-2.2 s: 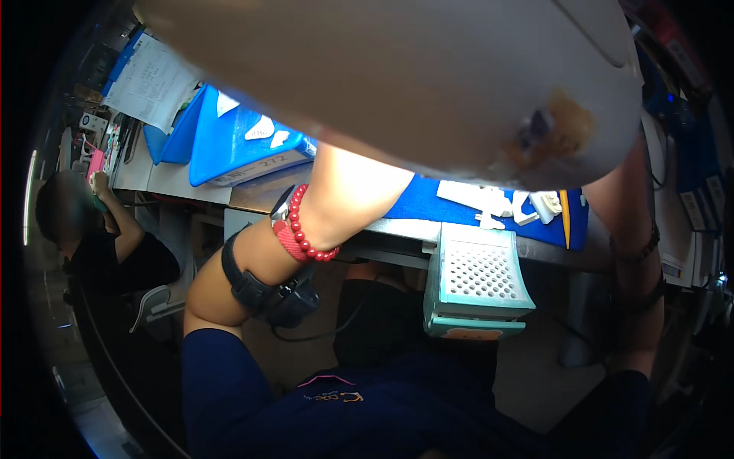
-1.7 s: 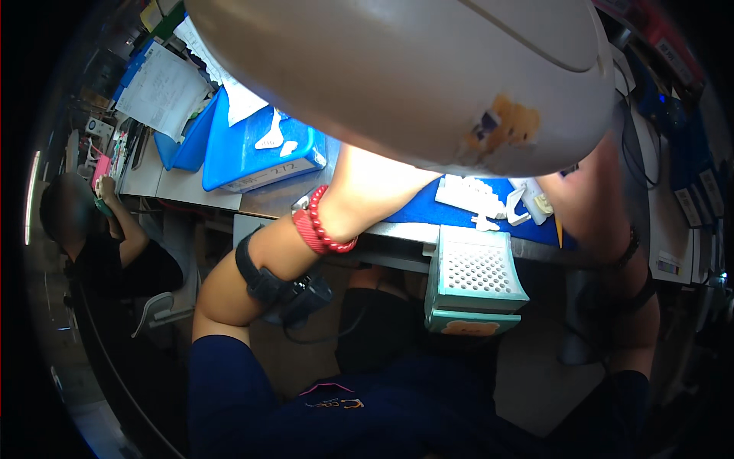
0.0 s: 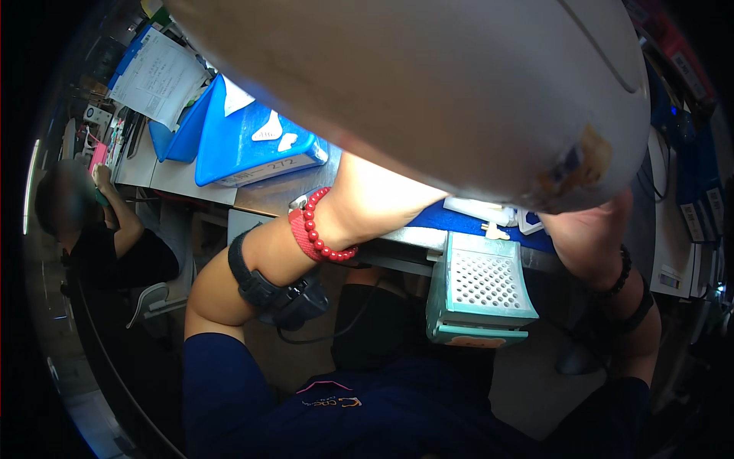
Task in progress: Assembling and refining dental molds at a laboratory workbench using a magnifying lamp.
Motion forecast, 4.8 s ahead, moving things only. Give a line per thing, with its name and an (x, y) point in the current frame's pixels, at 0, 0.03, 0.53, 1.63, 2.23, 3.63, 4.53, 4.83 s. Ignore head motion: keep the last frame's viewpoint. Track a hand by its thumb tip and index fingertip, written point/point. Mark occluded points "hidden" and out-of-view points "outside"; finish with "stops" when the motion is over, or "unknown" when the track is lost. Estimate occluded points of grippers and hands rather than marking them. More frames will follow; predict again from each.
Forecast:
left hand: (450, 181)/(453, 152) (449, 179)/(452, 150) (455, 195)/(458, 167) (480, 206)/(483, 181) (488, 216)/(488, 192) (445, 215)/(452, 193) (461, 221)/(468, 198) (466, 218)/(478, 199)
right hand: (525, 184)/(532, 162) (526, 182)/(533, 160) (531, 187)/(526, 167) (516, 210)/(518, 192) (522, 218)/(530, 207) (520, 212)/(531, 188) (519, 218)/(525, 204) (521, 220)/(525, 203)

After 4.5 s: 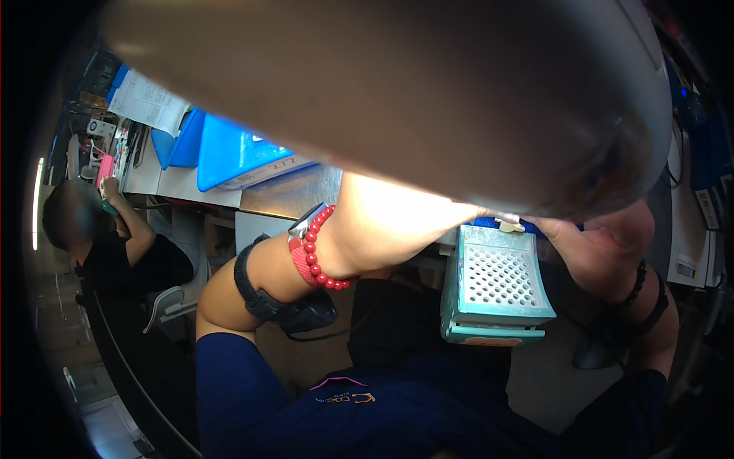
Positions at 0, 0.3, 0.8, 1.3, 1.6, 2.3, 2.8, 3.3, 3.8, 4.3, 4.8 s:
left hand: (474, 214)/(480, 190) (479, 210)/(490, 190) (474, 222)/(480, 199) (483, 213)/(489, 190) (494, 213)/(497, 189) (396, 151)/(410, 139) (433, 145)/(432, 131) (423, 125)/(428, 111) (475, 127)/(467, 125) (512, 133)/(502, 120) (509, 100)/(502, 97)
right hand: (534, 210)/(541, 195) (536, 212)/(541, 194) (541, 213)/(552, 199) (535, 224)/(553, 197) (522, 219)/(542, 186) (587, 112)/(597, 99) (584, 110)/(591, 89) (582, 121)/(589, 98) (588, 128)/(590, 114) (538, 61)/(543, 53) (634, 138)/(642, 125)

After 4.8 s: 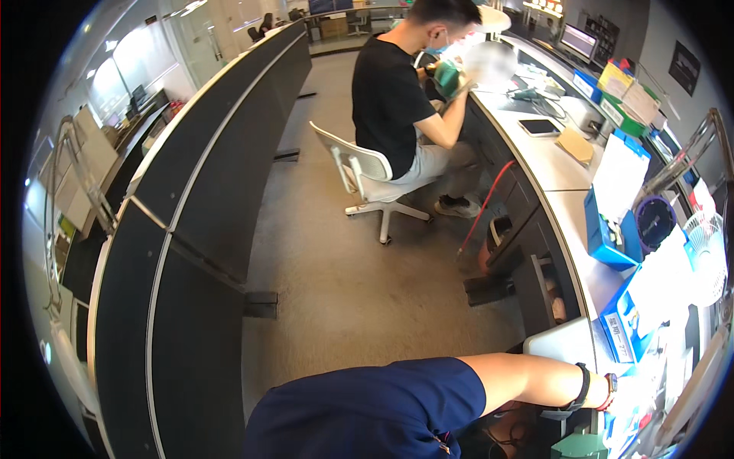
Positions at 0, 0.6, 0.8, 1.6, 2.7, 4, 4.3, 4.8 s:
black electronics box with cables: hidden hidden hidden hidden hidden (493, 432) outside (424, 415)
dark gray power bank: hidden hidden hidden hidden hidden (505, 370) (507, 399) (357, 426)
left hand: (631, 407)/(631, 403) (631, 437)/(627, 436) (620, 431)/(614, 430) (612, 376)/(608, 374) (546, 438)/(557, 431) (483, 377)/(485, 354) (484, 398)/(505, 385) (347, 447)/(350, 418)
right hand: (635, 458)/(641, 456) (631, 445)/(643, 437) (633, 445)/(638, 444) (621, 354)/(626, 346) outside outside outside outside

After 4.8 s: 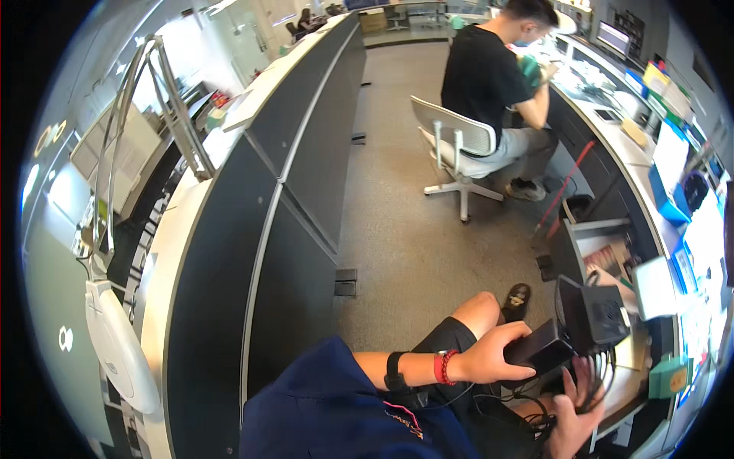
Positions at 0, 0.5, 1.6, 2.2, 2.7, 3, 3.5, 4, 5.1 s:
small ivory dental crown: hidden hidden hidden (327, 22) (323, 15) (321, 10) outside hidden hidden
black electronics box with cables: (595, 316) (466, 195) outside (390, 1) (361, 9) (350, 9) (329, 16) (320, 16) (618, 412)
dark gray power bank: (539, 347) (465, 248) (384, 1) (389, 5) (373, 6) (365, 1) (345, 12) hidden (599, 382)
left hand: (530, 374)/(529, 343) (451, 249)/(451, 254) (349, 23)/(349, 25) (328, 22)/(328, 22) (326, 22)/(326, 23) (320, 9)/(320, 11) outside (394, 23)/(392, 26) (536, 242)/(537, 253)
right hand: (566, 391)/(597, 369) (464, 241)/(476, 231) outside (390, 3)/(394, 1) (371, 6)/(372, 5) (363, 1)/(360, 3) (341, 12)/(335, 11) (325, 22)/(317, 22) (616, 394)/(607, 399)

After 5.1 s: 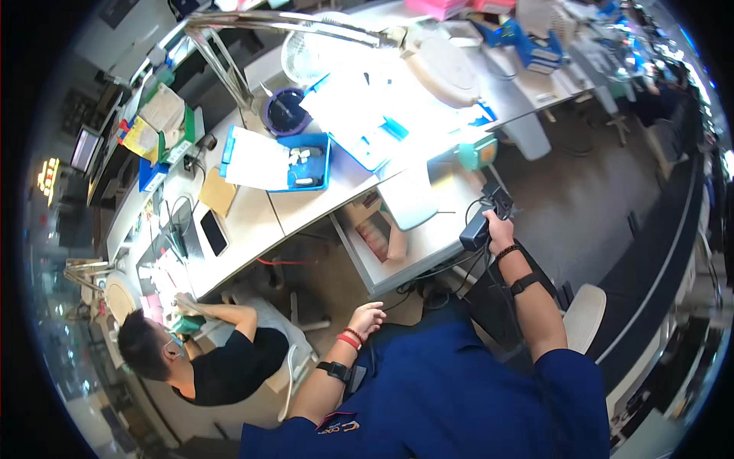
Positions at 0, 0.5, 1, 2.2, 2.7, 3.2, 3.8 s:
white dental mold with rectangular base: hidden (460, 117) (460, 117) (482, 108) (471, 111) (461, 116) hidden
black electronics box with cables: (498, 201) (482, 183) hidden hidden hidden hidden hidden
dark gray power bank: (476, 229) (467, 208) hidden hidden hidden hidden hidden
left hand: (380, 313)/(382, 303) (429, 279)/(431, 280) (405, 228)/(404, 223) (449, 119)/(449, 117) (419, 118)/(416, 112) (437, 117)/(435, 114) (437, 125)/(433, 118)
right hand: (485, 210)/(486, 212) (477, 200)/(485, 194) (516, 137)/(518, 141) (488, 104)/(484, 101) (473, 115)/(462, 111) (467, 115)/(471, 111) (470, 112)/(469, 105)

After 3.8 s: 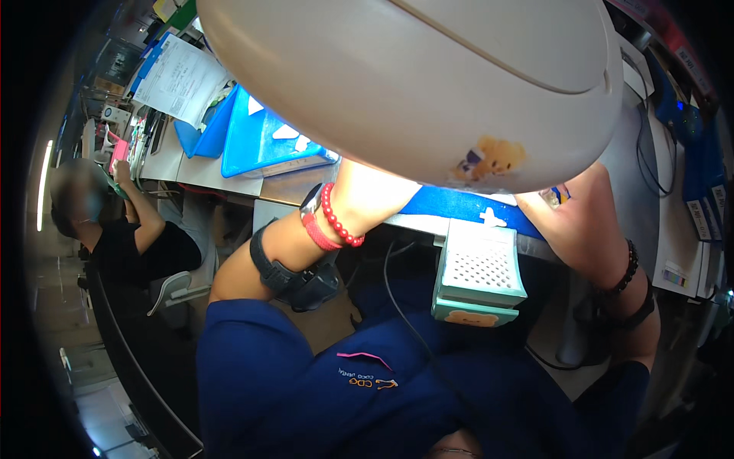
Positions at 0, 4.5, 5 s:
right hand: (518, 190)/(528, 175) (513, 223)/(529, 203) (517, 218)/(532, 202)

